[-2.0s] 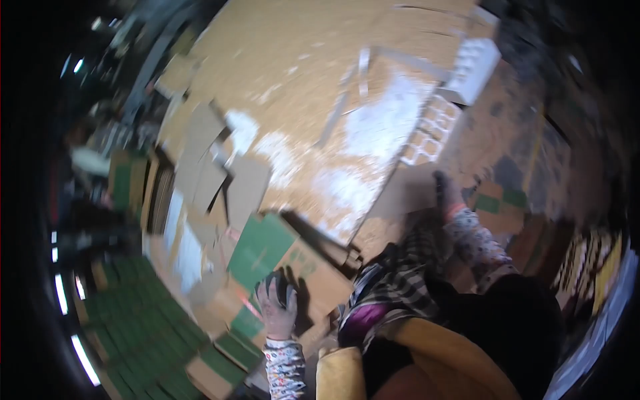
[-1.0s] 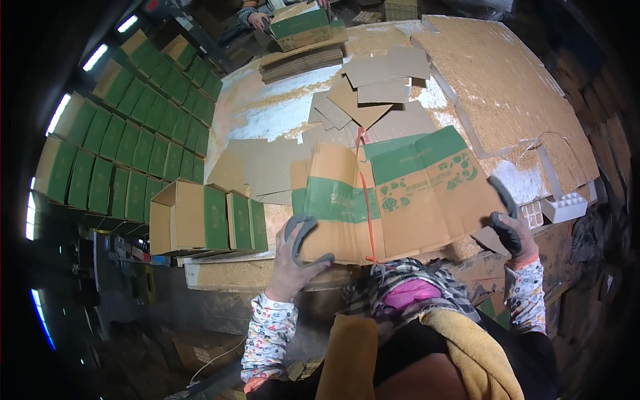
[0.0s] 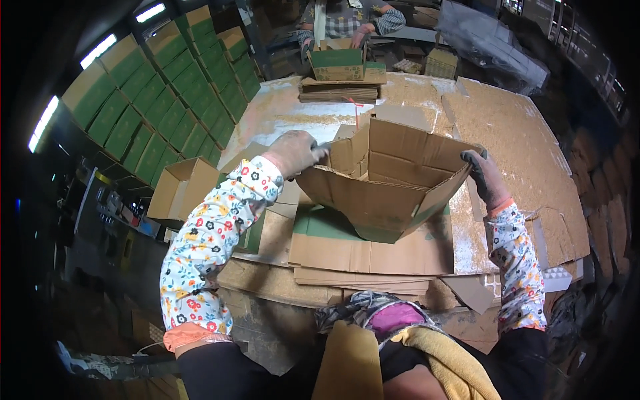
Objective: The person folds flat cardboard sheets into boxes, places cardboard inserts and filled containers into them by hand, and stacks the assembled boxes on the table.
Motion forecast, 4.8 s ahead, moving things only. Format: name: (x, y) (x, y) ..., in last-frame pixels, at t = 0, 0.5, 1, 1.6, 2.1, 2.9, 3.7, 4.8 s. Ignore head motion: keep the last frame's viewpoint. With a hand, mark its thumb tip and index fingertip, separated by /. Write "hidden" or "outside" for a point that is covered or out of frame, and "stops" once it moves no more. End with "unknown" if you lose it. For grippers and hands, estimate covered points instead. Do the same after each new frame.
creased green and brown cardboard box: (385, 180) (390, 197) (361, 183) (366, 197) (388, 195) (462, 218) (415, 220) (521, 258)
red plastic strap: (355, 105) (355, 105) (355, 105) (355, 105) (355, 105) (354, 224) (342, 236) (305, 162)
left hand: (324, 154)/(303, 155) (375, 183)/(355, 182) (331, 185)/(325, 171) (340, 174)/(302, 148) (343, 204)/(348, 189) (335, 228)/(354, 197) (349, 231)/(344, 207) (245, 144)/(240, 140)
right hand: (466, 152)/(462, 153) (415, 150)/(447, 126) (387, 155)/(398, 145) (369, 173)/(368, 138) (471, 168)/(440, 163) (497, 218)/(498, 205) (480, 227)/(481, 206) (564, 283)/(571, 279)

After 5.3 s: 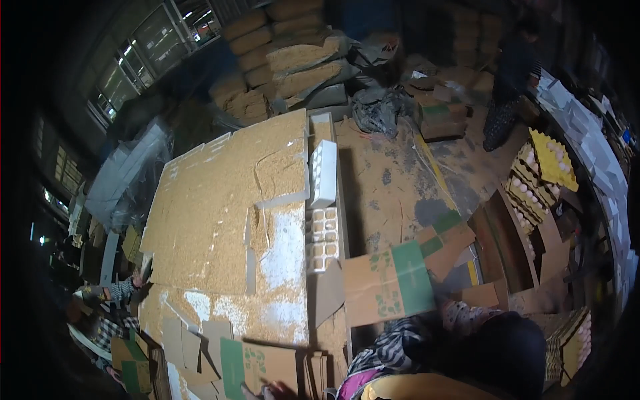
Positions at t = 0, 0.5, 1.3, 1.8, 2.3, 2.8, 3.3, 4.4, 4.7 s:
creased green and brown cardboard box: (388, 283) (385, 76) hidden hidden hidden hidden hidden hidden hidden
green and brown cardboard box: (260, 370) (260, 370) (271, 397) outside outside (236, 390) (226, 387) (252, 390) outside
left hand: (272, 381)/(244, 373) (289, 385)/(271, 390) outside outside outside outside outside outside outside
right hand: (430, 308)/(432, 309) (420, 94)/(417, 98) (298, 361)/(282, 346) (187, 364)/(186, 362) (188, 367)/(178, 353) (189, 357)/(185, 351) (184, 387)/(165, 346) (224, 377)/(214, 362) (230, 324)/(228, 315)

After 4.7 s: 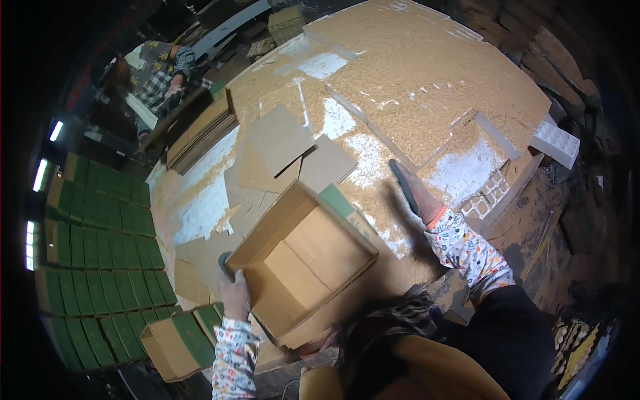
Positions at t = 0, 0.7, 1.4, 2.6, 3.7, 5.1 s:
green and brown cardboard box: (300, 260) (305, 254) (301, 247) (294, 274) (289, 272) (302, 248)
white foam tray filled with husks: (385, 135) (391, 131) (344, 201) (285, 284) (285, 284) hidden
cardboard insert sheet: (278, 140) (278, 140) (278, 140) (248, 159) (352, 204) hidden
cardboard insert sheet: hidden hidden hidden (236, 116) (272, 171) (243, 195)
left hand: (239, 271)/(231, 255) (242, 267)/(234, 252) (237, 230)/(243, 221) (168, 224)/(161, 206) (217, 218)/(203, 204) (288, 267)/(282, 260)
right hand: (395, 174)/(390, 161) (422, 153)/(422, 135) (378, 203)/(374, 191) (266, 210)/(236, 138) (335, 310)/(302, 262) (342, 223)/(337, 202)

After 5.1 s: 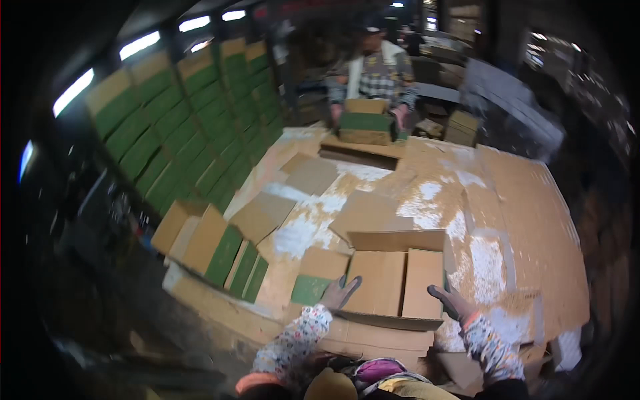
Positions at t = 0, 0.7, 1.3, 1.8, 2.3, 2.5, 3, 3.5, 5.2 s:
green and brown cardboard box: (395, 280) (184, 230) (191, 224) stops
green and brown cardboard box: (325, 280) (325, 280) (352, 296) (382, 277) (397, 298) (385, 294) (384, 302) (395, 303) (384, 283)
left hand: (359, 284)/(356, 277) (178, 255)/(176, 251) (312, 309)/(292, 282) (307, 229)/(312, 231) (355, 253)/(344, 250) (350, 258)/(333, 252) (367, 293)/(345, 245) (338, 298)/(354, 282) (376, 225)/(381, 222)
right hand: (433, 286)/(434, 273) (208, 236)/(240, 224) (422, 332)/(437, 322) (482, 254)/(492, 251) (478, 261)/(478, 257) (468, 248)/(478, 249) (447, 260)/(448, 253) (484, 287)/(457, 280) (504, 297)/(509, 271)

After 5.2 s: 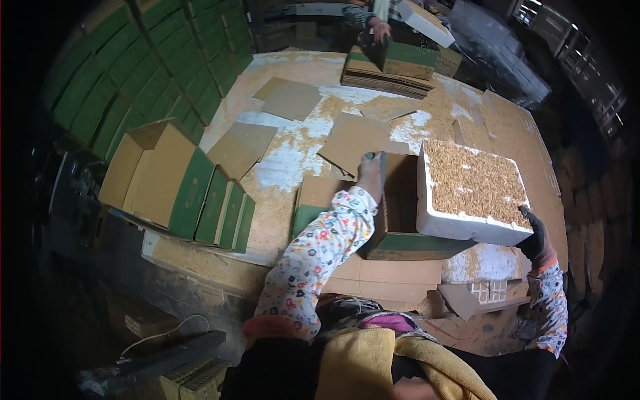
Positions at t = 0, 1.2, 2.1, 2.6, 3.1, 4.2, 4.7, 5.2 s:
green and brown cardboard box: (405, 215) (424, 233) (412, 211) (274, 129) (130, 163) (142, 164) stops
green and brown cardboard box: (370, 268) (370, 268) (370, 268) (370, 268) (370, 268) (555, 217) (566, 228) (560, 239)
white foam tray filled with husks: (472, 190) (436, 229) hidden hidden hidden hidden hidden hidden
grey cardboard insert sheet: hidden (444, 181) (397, 215) (304, 82) hidden hidden hidden hidden
left hand: (377, 151)/(380, 147) (391, 179)/(398, 175) (356, 223)/(349, 207) (104, 223)/(98, 220) (176, 243)/(172, 239) (464, 223)/(468, 193) (504, 216)/(484, 212) (497, 219)/(477, 188)
right hand: (515, 230)/(518, 204) (485, 212)/(505, 183) (438, 215)/(438, 201) (371, 167)/(368, 151) (190, 193)/(210, 171) (555, 256)/(549, 251) (539, 199)/(538, 192) (541, 224)/(539, 196)

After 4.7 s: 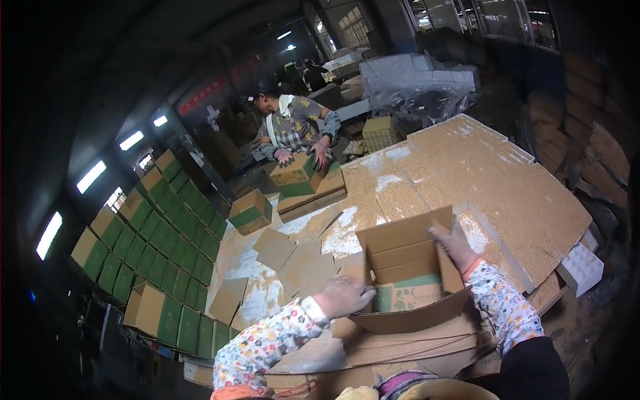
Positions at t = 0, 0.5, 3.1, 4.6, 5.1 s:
green and brown cardboard box: (410, 270) (377, 297) (458, 294) (420, 309) (420, 309)
cardboard insert sheet: (228, 298) (228, 298) (225, 295) (383, 248) (399, 251)
left hand: (360, 290)/(345, 295) (373, 290)/(350, 273) (229, 297)/(219, 304) (393, 293)/(401, 284) (376, 299)/(381, 291)
right hand: (432, 232)/(443, 218) (419, 269)/(413, 238) (511, 268)/(516, 257) (409, 254)/(414, 240) (426, 276)/(430, 228)

